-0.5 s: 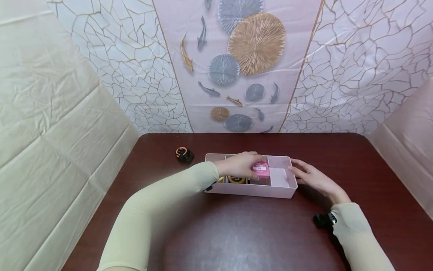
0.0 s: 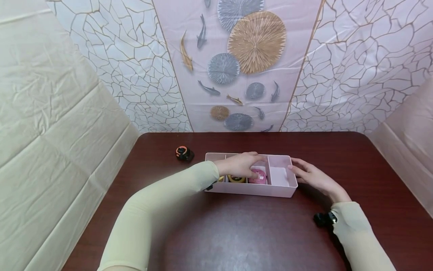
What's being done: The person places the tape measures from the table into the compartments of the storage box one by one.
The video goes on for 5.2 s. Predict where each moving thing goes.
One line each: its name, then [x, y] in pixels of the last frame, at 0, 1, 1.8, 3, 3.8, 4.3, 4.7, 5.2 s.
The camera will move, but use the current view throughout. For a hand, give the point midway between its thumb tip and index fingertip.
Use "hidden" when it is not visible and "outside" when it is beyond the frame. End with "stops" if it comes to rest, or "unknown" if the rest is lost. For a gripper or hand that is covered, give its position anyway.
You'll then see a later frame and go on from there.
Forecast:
left hand: [267, 168] [265, 165] [256, 161] [239, 150] [224, 140] [213, 138] [206, 140] [198, 144]

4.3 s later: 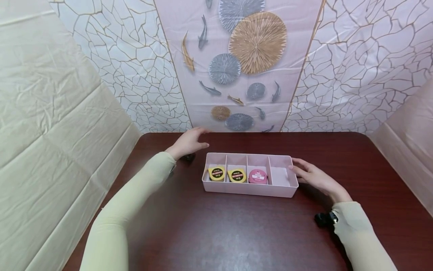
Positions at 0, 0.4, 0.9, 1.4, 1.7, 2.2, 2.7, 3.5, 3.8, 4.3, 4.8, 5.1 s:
black and orange tape measure: [187, 157] [187, 157] [187, 157] [186, 153] [187, 153] [187, 153] [187, 152] [187, 152] [189, 151] [187, 139] [183, 128] [179, 117]
left hand: [214, 138] [207, 140] [199, 144] [196, 148] [196, 149] [194, 151] [195, 151] [195, 151] [197, 150] [195, 139] [192, 126] [188, 116]

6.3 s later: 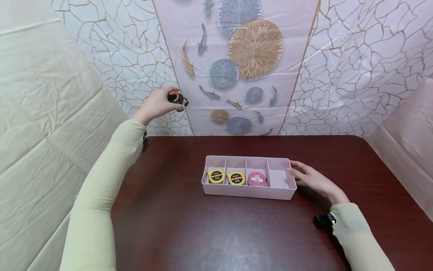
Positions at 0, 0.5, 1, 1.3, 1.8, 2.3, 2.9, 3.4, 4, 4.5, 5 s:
black and orange tape measure: [177, 99] [186, 94] [196, 92] [211, 94] [244, 98] [276, 106] [298, 121] [293, 137] [293, 151] [288, 154] [285, 158]
left hand: [187, 99] [197, 95] [207, 94] [222, 96] [255, 100] [288, 108] [312, 124] [305, 140] [302, 153] [295, 157] [292, 160]

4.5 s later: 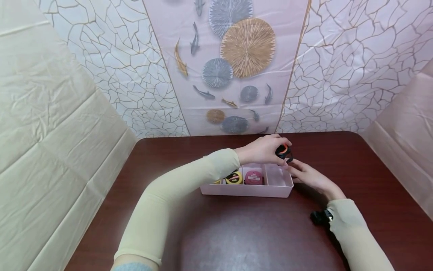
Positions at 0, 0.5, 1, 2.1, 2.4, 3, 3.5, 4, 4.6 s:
black and orange tape measure: [283, 152] [281, 156] [280, 155] [283, 166] [284, 166] [283, 170] [283, 167] [276, 179] [276, 179]
left hand: [291, 155] [288, 158] [287, 157] [289, 167] [289, 168] [288, 172] [288, 168] [288, 156] [286, 149]

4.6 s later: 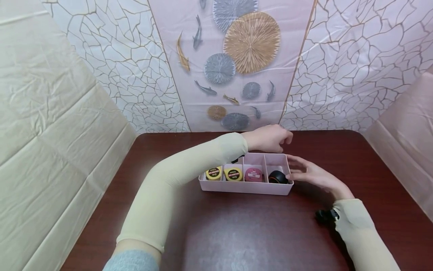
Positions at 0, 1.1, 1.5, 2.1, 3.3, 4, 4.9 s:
left hand: [288, 147] [281, 150] [277, 150] [275, 149] [211, 142] [207, 159] [209, 163]
right hand: [289, 165] [286, 161] [283, 159] [279, 166] [280, 170] [277, 173] [283, 156]

